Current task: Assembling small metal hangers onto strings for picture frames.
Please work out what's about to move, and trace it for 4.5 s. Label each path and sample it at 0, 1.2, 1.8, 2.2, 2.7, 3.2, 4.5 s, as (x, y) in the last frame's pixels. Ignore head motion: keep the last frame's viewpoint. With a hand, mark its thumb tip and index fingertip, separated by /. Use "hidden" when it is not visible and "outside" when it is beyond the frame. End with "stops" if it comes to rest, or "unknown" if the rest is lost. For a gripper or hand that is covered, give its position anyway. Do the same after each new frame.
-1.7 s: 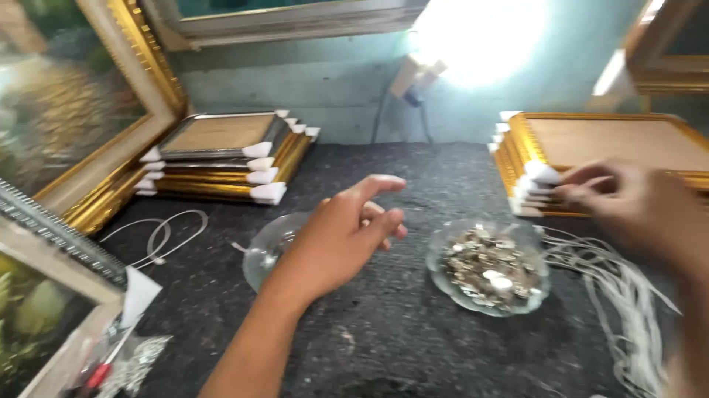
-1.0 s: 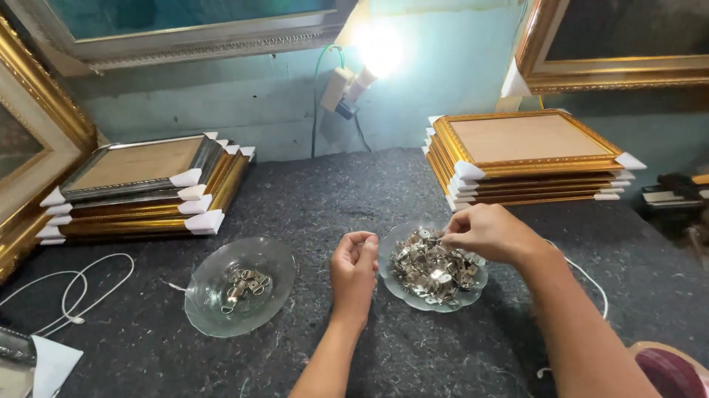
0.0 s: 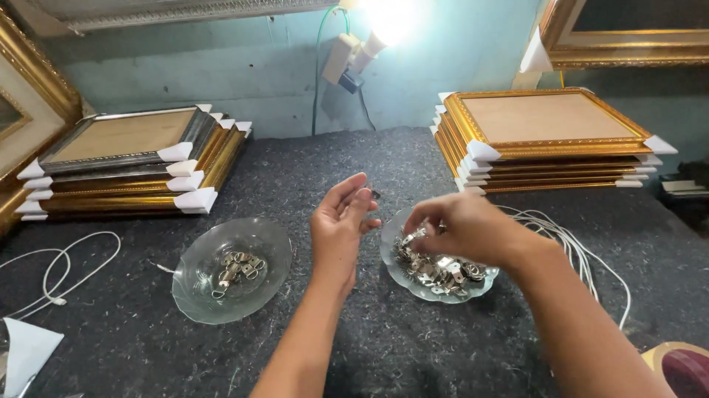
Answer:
folded metal hanger plate: (376, 195) (366, 189) (364, 183) (365, 183) (366, 150) (424, 160) (424, 172)
small wire hanger ring: hidden hidden hidden hidden (443, 172) (442, 154) (430, 177)
left hand: (367, 192)/(364, 180) (369, 193)/(361, 190) (369, 194)/(362, 190) (366, 191)/(362, 189) (355, 164)/(362, 160) (405, 167)/(413, 162) (413, 169)/(417, 151)
right hand: (411, 245)/(406, 239) (411, 264)/(414, 262) (411, 261)/(415, 256) (418, 249)/(427, 255) (444, 164)/(443, 172) (455, 161)/(436, 146) (442, 176)/(439, 167)

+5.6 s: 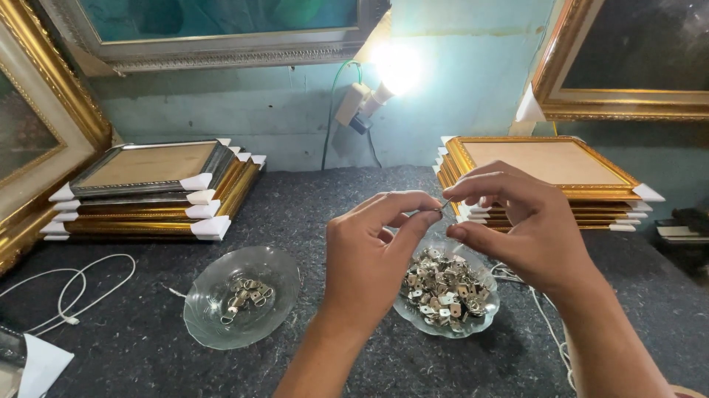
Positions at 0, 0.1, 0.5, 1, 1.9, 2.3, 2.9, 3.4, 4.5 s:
left hand: (434, 213)/(438, 209) (430, 213)/(438, 210) (439, 219)/(442, 215) (430, 213)/(443, 211) (430, 219)/(437, 219) (426, 214)/(429, 212) (427, 216)/(438, 212) (416, 208)/(420, 206) (419, 213)/(424, 202)
right hand: (449, 231)/(449, 196) (448, 228)/(450, 199) (454, 215)/(459, 210) (447, 221)/(448, 212) (452, 223)/(478, 243) (445, 220)/(443, 243) (441, 217)/(458, 245) (434, 222)/(443, 241) (435, 206)/(432, 200)

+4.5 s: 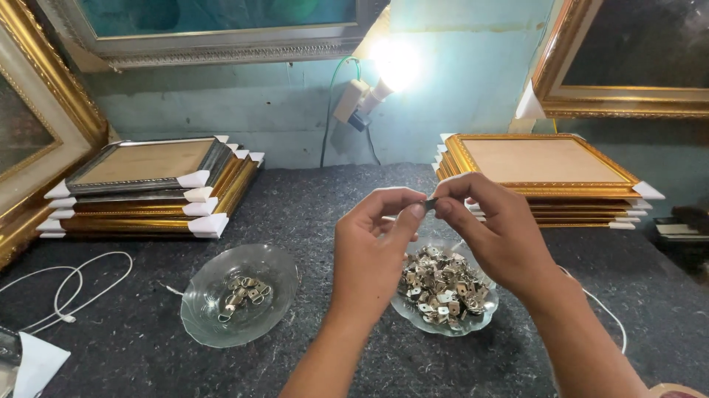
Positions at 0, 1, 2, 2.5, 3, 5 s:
folded metal hanger plate: (430, 205) (421, 203) (420, 202) (423, 200) (430, 197) (222, 298)
small wire hanger ring: hidden hidden hidden (414, 201) (423, 199) (222, 303)
left hand: (419, 210)/(424, 199) (410, 207)/(420, 206) (417, 202)/(414, 190) (400, 189)/(412, 191) (412, 205)/(413, 196) (209, 300)/(220, 294)
right hand: (436, 204)/(433, 198) (431, 202)/(421, 198) (424, 204)/(423, 196) (429, 208)/(430, 191) (438, 207)/(434, 180) unknown

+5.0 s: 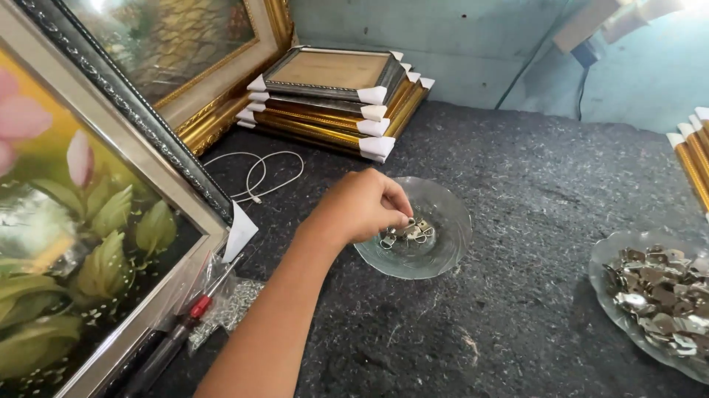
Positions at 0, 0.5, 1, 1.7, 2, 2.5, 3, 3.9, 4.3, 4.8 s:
folded metal hanger plate: hidden hidden hidden hidden hidden outside (647, 222) (670, 231) (667, 231) (673, 167)
left hand: (400, 222)/(409, 219) (378, 195)/(386, 199) (598, 226)/(594, 234) (672, 244)/(675, 227) (620, 220)/(612, 205) (708, 256)/outside (637, 232)/(638, 226) (655, 241)/(658, 237) (649, 241)/(654, 236) (666, 179)/(661, 173)

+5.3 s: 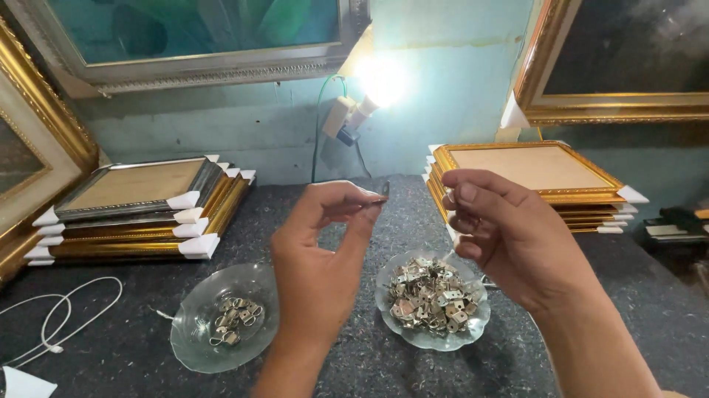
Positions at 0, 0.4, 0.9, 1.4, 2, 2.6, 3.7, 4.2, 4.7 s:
folded metal hanger plate: (385, 191) (413, 213) (411, 222) (402, 206) (404, 221) (398, 213) (403, 225) (409, 223) (409, 220)
small wire hanger ring: (450, 196) (426, 209) (419, 214) (402, 220) hidden hidden hidden hidden hidden
left hand: (376, 208)/(373, 201) (397, 223)/(396, 226) (397, 221)/(397, 229) (382, 217)/(386, 217) (397, 223)/(409, 212) (394, 218)/(392, 215) (395, 230)/(403, 224) (396, 229)/(407, 224) (396, 221)/(402, 219)
right hand: (459, 191)/(444, 181) (441, 207)/(421, 196) (429, 213)/(411, 203) (430, 221)/(426, 204) (411, 231)/(408, 214) (411, 245)/(427, 205) (401, 246)/(407, 218) (415, 230)/(420, 228) (426, 220)/(414, 216)

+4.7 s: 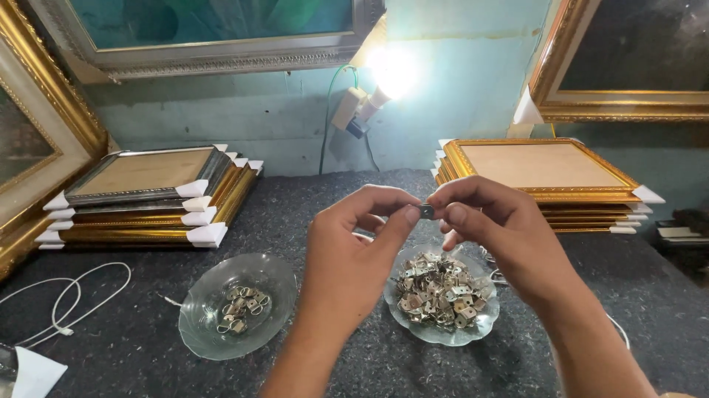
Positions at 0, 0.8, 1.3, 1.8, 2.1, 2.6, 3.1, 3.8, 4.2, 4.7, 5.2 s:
folded metal hanger plate: (427, 211) (426, 207) (422, 205) (422, 207) (422, 204) (407, 203) (405, 209) (409, 200) (417, 208) (423, 208) (430, 211)
left hand: (414, 211)/(420, 210) (417, 210)/(413, 206) (409, 212)/(413, 213) (423, 219)/(421, 203) (417, 212)/(421, 200) (397, 203)/(406, 215) (396, 202)/(408, 214) (412, 213)/(410, 203) (411, 219)/(413, 206) (411, 217)/(418, 207) (419, 218)/(423, 207)
right hand: (444, 212)/(430, 208) (436, 207)/(434, 214) (435, 209)/(432, 200) (430, 214)/(439, 198) (429, 211)/(443, 193) (421, 218)/(438, 196) (416, 220)/(414, 213) (424, 216)/(422, 204) (426, 219)/(422, 212) (428, 227)/(430, 183) (435, 223)/(435, 211)

